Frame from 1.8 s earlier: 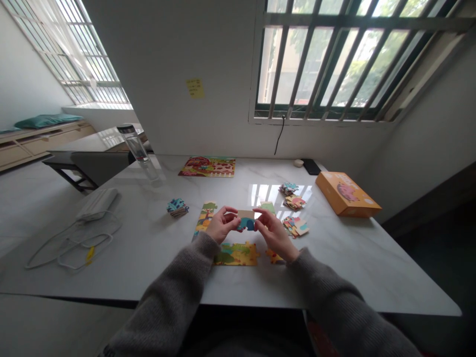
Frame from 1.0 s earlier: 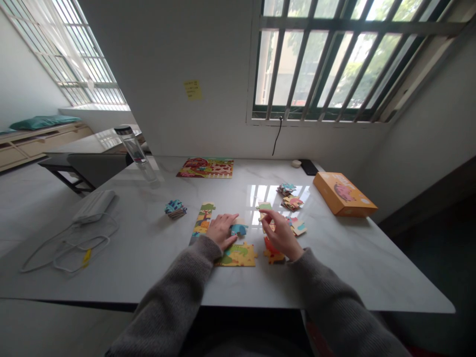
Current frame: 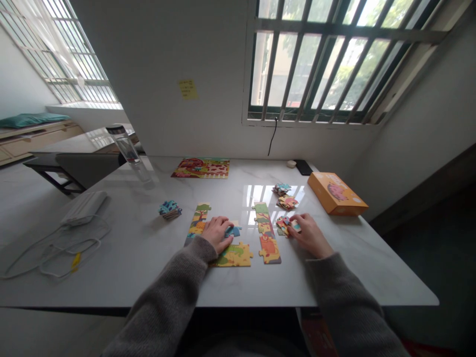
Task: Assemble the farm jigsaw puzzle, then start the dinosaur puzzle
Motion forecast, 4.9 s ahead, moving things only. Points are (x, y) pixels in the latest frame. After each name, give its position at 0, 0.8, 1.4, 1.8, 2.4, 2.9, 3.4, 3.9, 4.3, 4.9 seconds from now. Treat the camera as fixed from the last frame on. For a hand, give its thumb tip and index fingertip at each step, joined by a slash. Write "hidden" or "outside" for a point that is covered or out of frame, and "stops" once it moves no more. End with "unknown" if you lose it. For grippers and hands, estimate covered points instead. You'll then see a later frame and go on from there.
blue and cream puzzle piece: (234, 230) (228, 229) (229, 229) (230, 233) (231, 232) (233, 230) (226, 227) (223, 230) stops
teal, red and cream puzzle piece: (295, 225) (235, 227) (241, 228) (242, 233) (242, 234) (245, 228) (239, 226) (235, 227) (230, 234) (230, 237)
left hand: (230, 236)/(233, 227) (234, 224)/(233, 220) (236, 233)/(235, 217) (237, 239)/(242, 225) (233, 237)/(241, 222) (228, 234)/(230, 227) (229, 225)/(231, 216) (229, 230)/(232, 223) (224, 228)/(226, 227) (229, 244)/(230, 233)
right hand: (289, 225)/(289, 221) (244, 234)/(232, 223) (248, 222)/(245, 220) (247, 223)/(247, 221) (249, 223)/(249, 224) (252, 218)/(248, 218) (246, 215)/(243, 214) (243, 216)/(240, 210) (242, 230)/(234, 227) (245, 240)/(234, 235)

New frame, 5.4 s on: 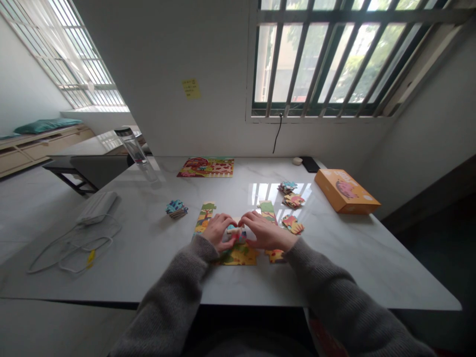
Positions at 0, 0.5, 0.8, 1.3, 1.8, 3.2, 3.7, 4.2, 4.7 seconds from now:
blue and cream puzzle piece: (231, 229) (235, 227) (241, 226) (240, 227) (238, 227) (245, 209) (245, 210) (244, 208) hidden
teal, red and cream puzzle piece: (238, 234) (219, 226) (222, 227) (226, 229) (229, 227) (232, 208) (233, 206) (232, 205) hidden
orange and yellow puzzle piece: (293, 224) (293, 224) (293, 224) (293, 224) (293, 224) (293, 224) (293, 223) (295, 220) (253, 217)
left hand: (232, 237)/(235, 227) (217, 229)/(220, 221) (220, 232)/(223, 225) (223, 233)/(228, 229) (227, 231)/(234, 229) (241, 218)/(244, 212) (240, 219)/(243, 210) (244, 222)/(248, 218) (251, 217)/(247, 213)
right hand: (248, 240)/(240, 228) (239, 234)/(235, 226) (247, 234)/(240, 220) (248, 232)/(239, 225) (247, 230)/(239, 228) (267, 228)/(258, 225) (290, 226)/(297, 220) (290, 221)/(297, 213) (253, 225)/(253, 211)

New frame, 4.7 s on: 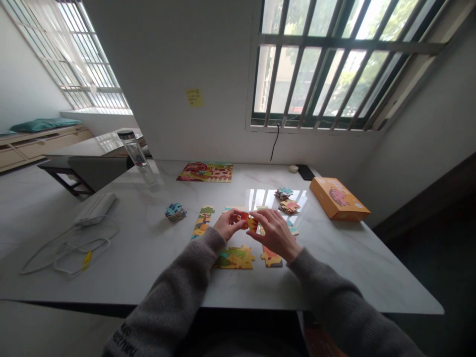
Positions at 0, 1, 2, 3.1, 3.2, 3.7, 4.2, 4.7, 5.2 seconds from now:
orange and yellow puzzle piece: (251, 221) (248, 217) (259, 249) (258, 257) stops
L-shaped section of joined puzzle pieces: (199, 230) (199, 230) (199, 230) (197, 242) stops
left hand: (249, 222)/(244, 217) (242, 225)/(244, 207) (247, 238)/(250, 231) (251, 269)/(253, 256) (250, 268)/(253, 256) (248, 267)/(250, 256) (246, 268)/(250, 254) (249, 268)/(251, 257) (251, 268)/(252, 256)
right hand: (250, 229)/(250, 215) (251, 224)/(250, 208) (264, 259)/(258, 249) (268, 268)/(263, 256) (268, 268)/(263, 257) (265, 265)/(260, 258) (268, 265)/(260, 264) stops

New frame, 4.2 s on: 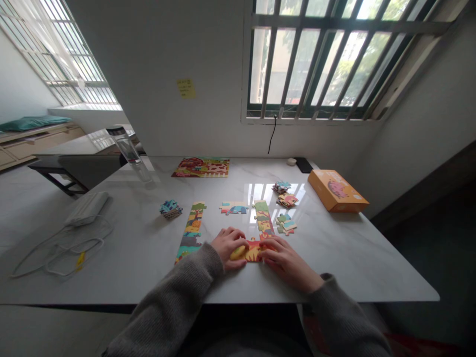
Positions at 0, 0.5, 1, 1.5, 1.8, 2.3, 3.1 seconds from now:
left hand: (244, 263)/(248, 249) (247, 263)/(249, 251) (249, 263)/(250, 250) (250, 262)/(255, 252) (254, 261)/(259, 254) (223, 261)/(228, 253) (223, 260)/(228, 252)
right hand: (266, 259)/(258, 259) (267, 259)/(261, 261) (267, 260)/(260, 262) (269, 264)/(258, 257) (269, 265)/(258, 260) (268, 265)/(259, 262) (285, 227)/(289, 218)

